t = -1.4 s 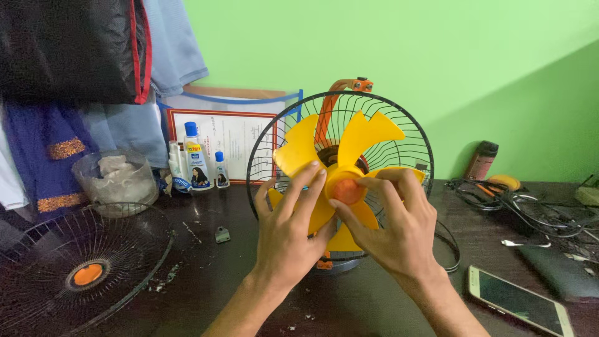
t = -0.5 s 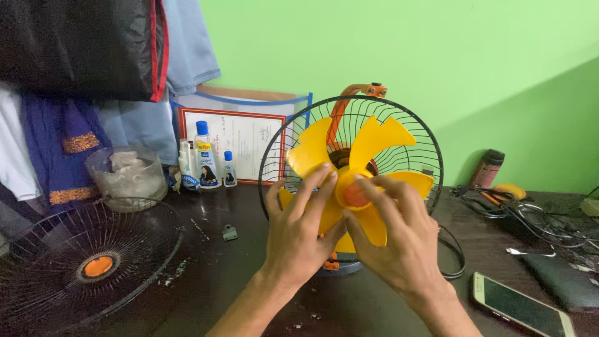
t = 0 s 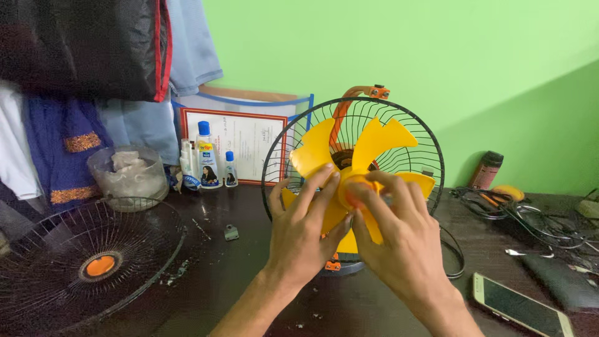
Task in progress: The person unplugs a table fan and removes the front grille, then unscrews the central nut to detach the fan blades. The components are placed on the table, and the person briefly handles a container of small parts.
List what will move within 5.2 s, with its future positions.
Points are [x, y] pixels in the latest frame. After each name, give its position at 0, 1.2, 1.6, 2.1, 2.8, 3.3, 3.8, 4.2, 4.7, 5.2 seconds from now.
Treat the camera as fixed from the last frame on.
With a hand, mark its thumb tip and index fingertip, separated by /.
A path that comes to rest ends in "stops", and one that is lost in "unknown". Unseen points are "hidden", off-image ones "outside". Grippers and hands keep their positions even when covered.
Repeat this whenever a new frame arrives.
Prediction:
orange central nut: [355, 194] [324, 247] [201, 263] [92, 255] [94, 264] [90, 271] stops
left hand: [349, 220]/[332, 175] [312, 270]/[296, 220] [181, 311]/[171, 283] [20, 331]/outside outside outside [200, 305]/[188, 294] [306, 197]/[286, 167] [286, 185]/[280, 168] [318, 232]/[305, 196]
right hand: [358, 214]/[356, 188] [328, 262]/[325, 237] [209, 289]/[204, 250] [103, 244]/[90, 240] [106, 256]/[104, 250] [124, 245]/[120, 230] [299, 255]/[303, 243] [375, 228]/[390, 200] [347, 221]/[362, 169] [361, 214]/[345, 169]

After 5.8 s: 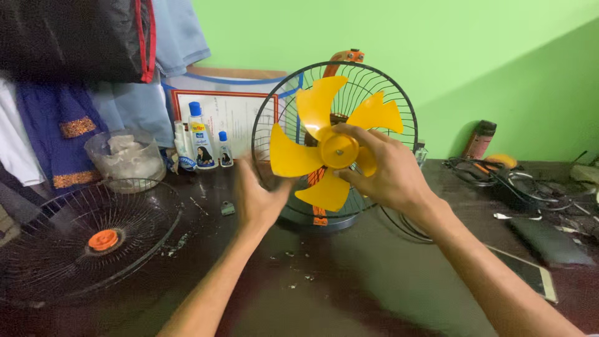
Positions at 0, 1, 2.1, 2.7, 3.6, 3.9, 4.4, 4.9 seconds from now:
yellow fan blades: [339, 150] [337, 149] [341, 154] [340, 156] [346, 154] [355, 161] [333, 168] [288, 202]
left hand: [290, 176]/[265, 155] [269, 122]/[305, 124] [336, 156]/[327, 133] [330, 160]/[324, 139] [330, 153]/[325, 127] [338, 159]/[332, 135] [306, 171]/[304, 154] [231, 214]/[239, 210]
right hand: [343, 179]/[340, 131] [320, 168]/[346, 122] [347, 157]/[335, 159] [349, 163]/[342, 164] [354, 161]/[347, 162] [363, 173]/[361, 172] [343, 179]/[341, 171] [310, 220]/[316, 193]

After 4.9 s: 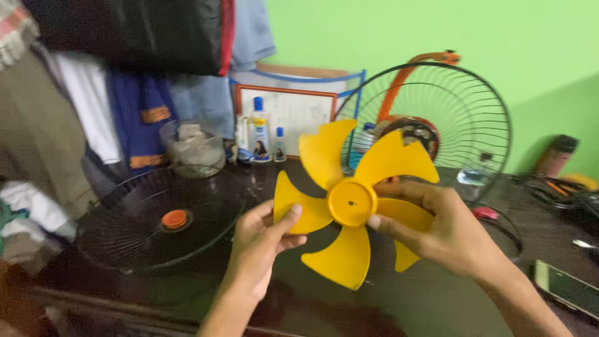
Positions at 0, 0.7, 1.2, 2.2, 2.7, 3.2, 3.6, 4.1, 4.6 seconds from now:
yellow fan blades: [352, 202] [241, 174] [262, 175] [272, 184] stops
left hand: [295, 209]/[300, 206] [172, 275]/[157, 270] [154, 286]/[136, 278] [152, 286]/[138, 280] [154, 285]/[140, 281] [169, 275]/[151, 274] [172, 276]/[153, 268] [168, 263]/[147, 257] [169, 265]/[145, 259]
right hand: [376, 223]/[380, 196] [295, 187]/[281, 183] [291, 188]/[283, 187] [285, 201]/[287, 197] [296, 214]/[300, 186] [296, 218]/[288, 209] [294, 204]/[291, 190] [280, 205]/[281, 199] [219, 203]/[211, 201]

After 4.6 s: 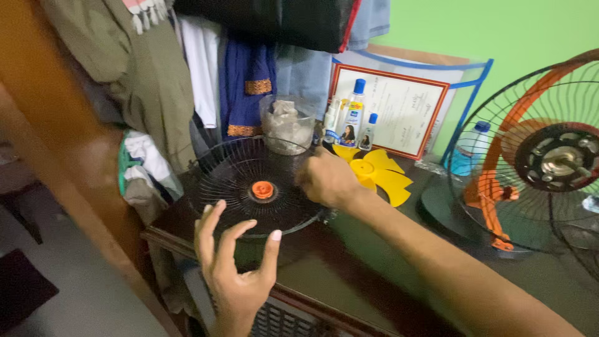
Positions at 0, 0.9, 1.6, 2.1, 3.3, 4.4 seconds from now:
table fan body with rear grille: [559, 159] [559, 159] [559, 159] [540, 153] [558, 151] [558, 150]
clear plastic parts container: [288, 125] [288, 125] [288, 125] [288, 125] [288, 125] [344, 87]
left hand: [274, 235]/[254, 225] [416, 255]/[405, 248] [493, 201]/[454, 205] [473, 165]/[458, 148] [497, 195]/[488, 182] [295, 174]/[351, 178]
right hand: [308, 184]/[301, 180] [381, 165]/[374, 152] [551, 254]/[552, 241] [582, 246]/outside [391, 180]/[393, 170] [374, 122]/[376, 117]

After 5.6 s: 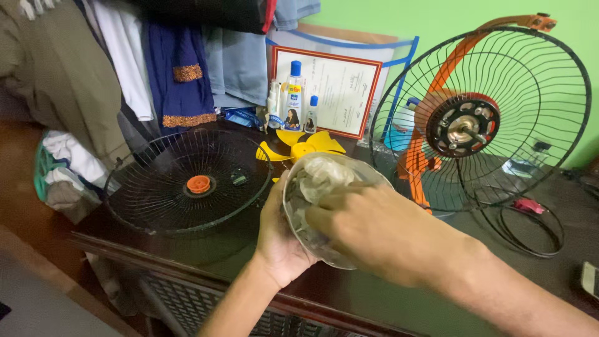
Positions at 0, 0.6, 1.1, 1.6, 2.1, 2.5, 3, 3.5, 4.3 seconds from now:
clear plastic parts container: [335, 211] [334, 197] [341, 207] [348, 203] [347, 202] [351, 200] [347, 198] [347, 201] [322, 180]
crumpled translucent plastic bag: [326, 180] [332, 189] [338, 204] [366, 189] [362, 182] [371, 157] [342, 182] [339, 187] [324, 166]
small metal screwdriver: hidden hidden [350, 199] [402, 186] [398, 176] [453, 122] [408, 184] [395, 173] hidden
left hand: [281, 174]/[332, 178] [286, 176]/[335, 179] [290, 177]/[337, 182] [290, 177]/[340, 181] [287, 176]/[338, 180] [289, 176]/[342, 180] [287, 176]/[338, 176] [289, 175]/[340, 181] [264, 174]/[325, 181]
right hand: [337, 245]/[322, 225] [339, 199]/[340, 158] [342, 219]/[336, 192] [381, 199]/[383, 170] [366, 187]/[360, 150] [390, 127]/[389, 102] [380, 205]/[362, 171] [368, 197]/[361, 186] [339, 223]/[334, 201]

